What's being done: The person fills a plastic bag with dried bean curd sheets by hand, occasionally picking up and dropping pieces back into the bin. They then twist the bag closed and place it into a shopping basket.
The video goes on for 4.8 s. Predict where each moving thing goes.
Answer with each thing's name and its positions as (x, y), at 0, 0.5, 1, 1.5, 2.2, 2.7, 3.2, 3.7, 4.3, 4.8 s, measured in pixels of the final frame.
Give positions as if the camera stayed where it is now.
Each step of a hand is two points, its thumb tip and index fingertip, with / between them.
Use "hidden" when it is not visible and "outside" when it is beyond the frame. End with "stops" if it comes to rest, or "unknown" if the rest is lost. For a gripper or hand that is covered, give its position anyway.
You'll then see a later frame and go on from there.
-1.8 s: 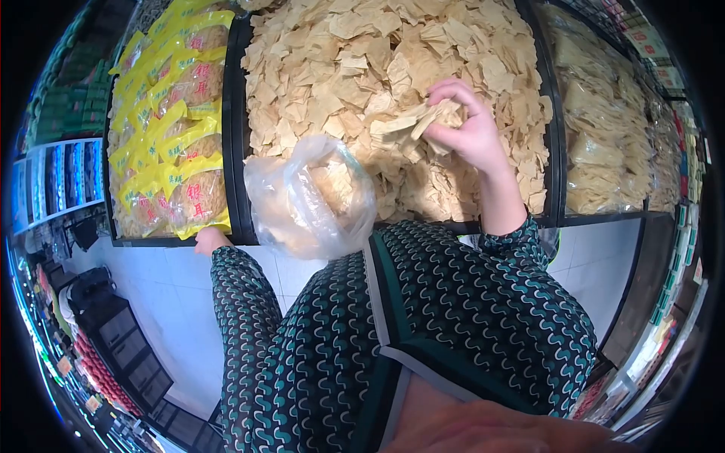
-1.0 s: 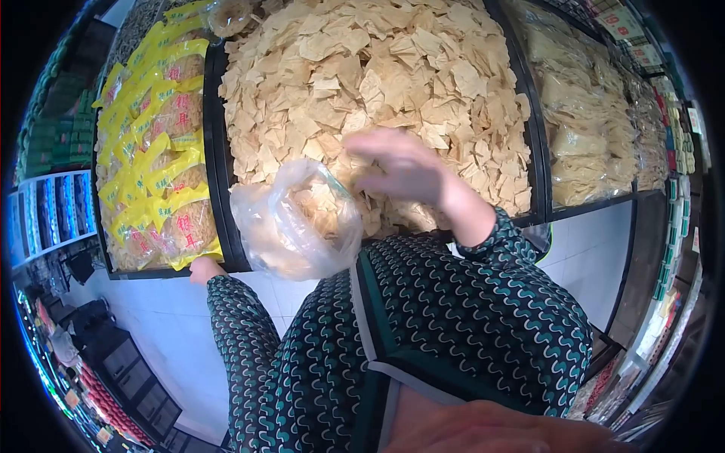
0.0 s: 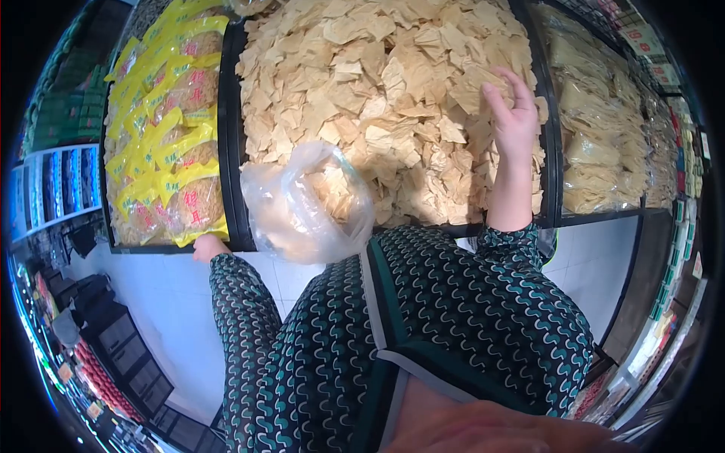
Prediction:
handful of dried bean curd sheets: hidden hidden hidden hidden (411, 86) (356, 181) hidden hidden hidden hidden
right hand: (483, 85)/(491, 69) (310, 209)/(298, 190) (383, 135)/(372, 97) (411, 98)/(395, 48) (427, 96)/(437, 82) (363, 185)/(364, 169) (304, 198)/(302, 199) (387, 137)/(369, 106) (391, 125)/(384, 108) (398, 115)/(394, 100)

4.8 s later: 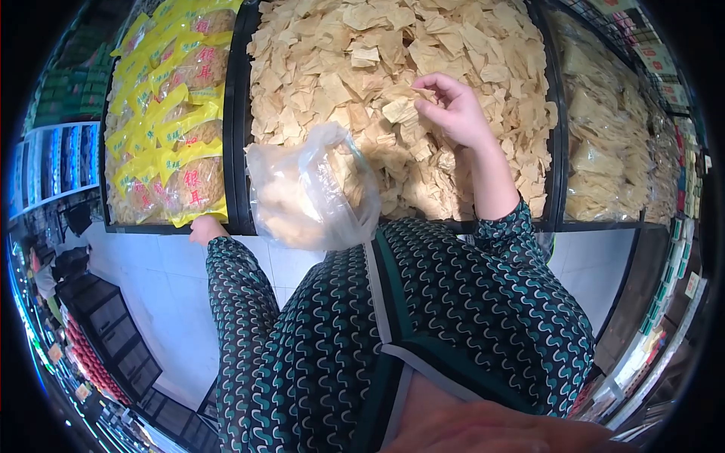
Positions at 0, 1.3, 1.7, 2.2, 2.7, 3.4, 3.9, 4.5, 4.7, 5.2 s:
handful of dried bean curd sheets: hidden hidden (461, 115) (379, 154) hidden hidden hidden hidden hidden hidden
left hand: (208, 227)/(203, 223) (207, 224)/(204, 224) (206, 223)/(203, 226) (206, 220)/(197, 224) (204, 218)/(198, 224) (191, 227)/(197, 232) (191, 226)/(197, 231) (196, 221)/(200, 227) (194, 217)/(199, 224) (275, 98)/(263, 74)
right hand: (414, 105)/(410, 90) (452, 133)/(488, 90) (452, 123)/(459, 97) (375, 168)/(378, 144) (303, 220)/(301, 207) (549, 204)/(566, 210) (545, 200)/(544, 223) (551, 202)/(538, 224) (551, 208)/(541, 234) (551, 208)/(543, 232)

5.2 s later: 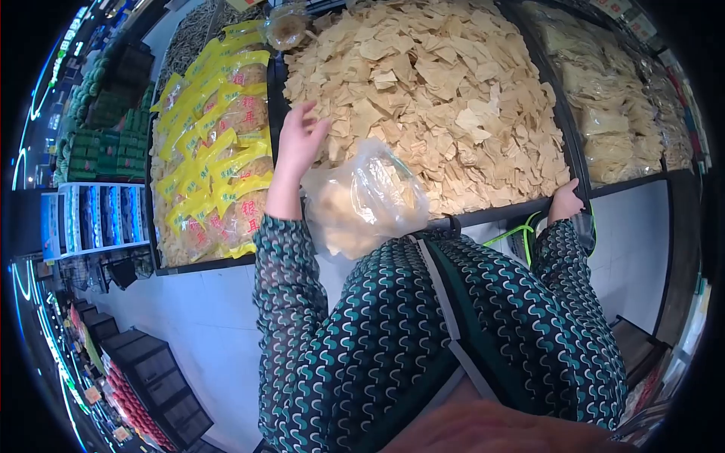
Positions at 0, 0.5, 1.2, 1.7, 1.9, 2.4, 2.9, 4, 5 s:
handful of dried bean curd sheets: hidden hidden (343, 64) (388, 76) (440, 155) hidden hidden hidden hidden
left hand: (324, 121)/(311, 105) (375, 94)/(380, 43) (343, 61)/(349, 49) (378, 65)/(393, 57) (427, 151)/(447, 151) (383, 200)/(395, 198) (477, 157)/(490, 121) (376, 206)/(377, 201) (459, 149)/(487, 141)

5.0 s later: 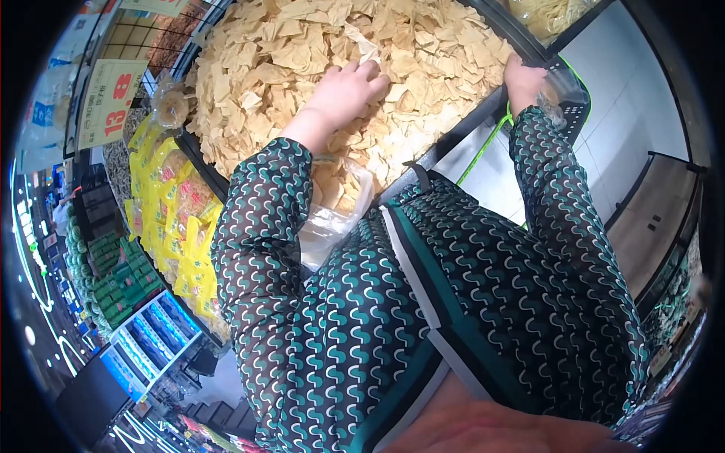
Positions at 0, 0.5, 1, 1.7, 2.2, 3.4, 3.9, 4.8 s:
clear plastic bag: (335, 210) (335, 210) (335, 210) (335, 210) (335, 210) (335, 210) (319, 211) (314, 206)
handful of dried bean curd sheets: hidden (343, 85) (316, 167) hidden hidden hidden hidden hidden
left hand: (363, 107)/(384, 78) (334, 94)/(342, 79) (312, 179)/(325, 166) (317, 185)/(318, 176) (317, 185)/(311, 174) (309, 129)/(315, 97) (292, 209)/(311, 180) (233, 196)/(230, 205)

